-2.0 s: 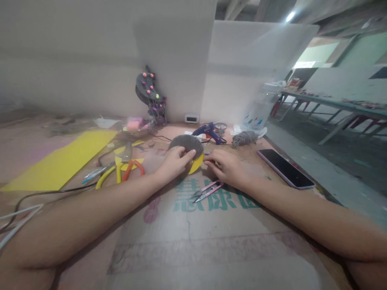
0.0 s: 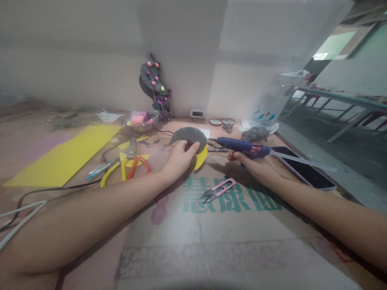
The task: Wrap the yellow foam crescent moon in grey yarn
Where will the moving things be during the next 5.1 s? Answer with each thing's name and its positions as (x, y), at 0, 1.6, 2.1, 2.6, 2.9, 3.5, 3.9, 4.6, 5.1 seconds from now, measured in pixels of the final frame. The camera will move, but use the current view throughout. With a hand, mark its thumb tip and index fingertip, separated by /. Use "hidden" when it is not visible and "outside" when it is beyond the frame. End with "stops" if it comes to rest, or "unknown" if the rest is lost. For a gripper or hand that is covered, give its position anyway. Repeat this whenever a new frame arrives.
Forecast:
yellow foam crescent wrapped in grey yarn: (192, 135) (194, 135) (195, 136) (198, 138) (198, 138) (200, 140) stops
dark blue hot glue gun: (240, 146) (237, 117) (215, 123) stops
left hand: (199, 142)/(193, 154) (201, 143)/(194, 154) (202, 144)/(196, 155) (205, 147)/(198, 157) (205, 147)/(198, 157) (208, 149)/(200, 159) (209, 152)/(200, 161) (208, 147)/(200, 159) (211, 151)/(200, 161)
right hand: (232, 151)/(232, 158) (227, 124)/(227, 127) (212, 131)/(216, 131) (216, 154)/(214, 134) (216, 156)/(214, 141) (218, 149)/(220, 154) (218, 149)/(221, 153) (219, 149)/(215, 154) (215, 155)/(216, 160)

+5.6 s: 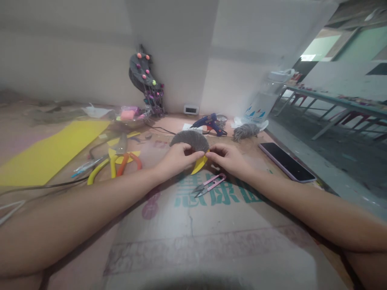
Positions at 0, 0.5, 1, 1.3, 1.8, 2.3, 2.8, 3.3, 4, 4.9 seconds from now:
left hand: (205, 152)/(196, 159) (203, 147)/(195, 158) (204, 149)/(195, 159) (203, 146)/(195, 157) (203, 149)/(194, 158) (201, 146)/(192, 157) (203, 147)/(194, 157) (204, 149)/(194, 160) (199, 142)/(192, 154) (202, 146)/(193, 157)
right hand: (205, 154)/(206, 157) (206, 149)/(207, 153) (205, 152)/(209, 158) (208, 149)/(207, 154) (207, 148)/(213, 158) (209, 144)/(211, 155) (208, 147)/(211, 153) (210, 145)/(211, 154) (221, 136)/(221, 136) (213, 142)/(215, 142)

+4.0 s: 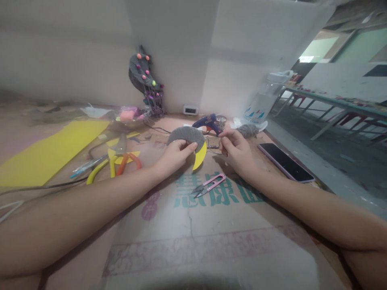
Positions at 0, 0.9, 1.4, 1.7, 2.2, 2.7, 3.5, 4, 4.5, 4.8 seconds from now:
pink thread snips: (210, 184) (210, 184) (210, 184) (210, 184) (210, 184) (210, 184) (210, 184) (210, 184) (200, 186) (219, 145)
left hand: (199, 143)/(191, 154) (201, 146)/(193, 157) (202, 149)/(193, 158) (203, 150)/(193, 161) (205, 150)/(197, 161) (203, 148)/(194, 159) (197, 143)/(190, 155) stops
right hand: (221, 136)/(221, 137) (213, 143)/(214, 143) (208, 149)/(208, 152) (209, 149)/(208, 152) (210, 146)/(208, 151) (214, 141)/(210, 153) (218, 168)/(210, 177) (215, 173)/(214, 180) (206, 185)/(201, 188) (223, 149)/(210, 145)

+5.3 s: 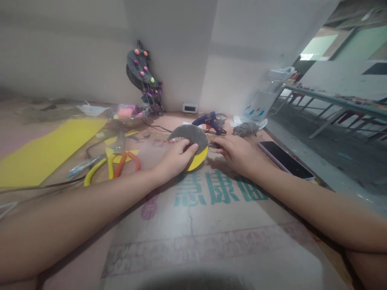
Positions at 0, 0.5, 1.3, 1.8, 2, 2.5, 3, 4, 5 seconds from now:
pink thread snips: (215, 145) (215, 146) (216, 146) (216, 145) (218, 143) (220, 150) (207, 179) stops
right hand: (216, 147)/(210, 141) (214, 147)/(210, 143) (215, 147)/(210, 145) (217, 146)/(211, 143) (220, 144)/(213, 140) (216, 153)/(208, 145) (213, 149)/(211, 138) (218, 143)/(215, 135) (208, 154)/(211, 156)

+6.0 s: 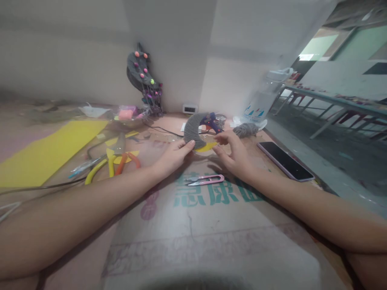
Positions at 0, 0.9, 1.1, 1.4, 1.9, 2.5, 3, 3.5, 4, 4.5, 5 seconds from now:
yellow foam crescent wrapped in grey yarn: (192, 129) (200, 132) (199, 132) (199, 133) (197, 132) (193, 133) (197, 139) (199, 139) (199, 139) stops
pink thread snips: (206, 180) (206, 180) (206, 180) (206, 180) (206, 180) (206, 180) (197, 182) (219, 158) (218, 159) (218, 160) (217, 162)
left hand: (198, 141)/(194, 152) (192, 139)/(196, 147) (197, 142)/(194, 150) (190, 140)/(195, 145) (200, 146)/(199, 153) (201, 145)/(200, 148) (204, 150)/(205, 149) (205, 150)/(201, 155) (205, 150)/(202, 153) (206, 150)/(202, 156) (206, 150)/(202, 157)
right hand: (214, 147)/(213, 142) (213, 147)/(215, 154) (213, 147)/(215, 155) (214, 146)/(217, 155) (213, 146)/(211, 153) (211, 160)/(209, 157) (206, 177)/(198, 177) (223, 160)/(213, 153) (223, 160)/(213, 156) (221, 161)/(214, 158) (219, 163)/(213, 158)

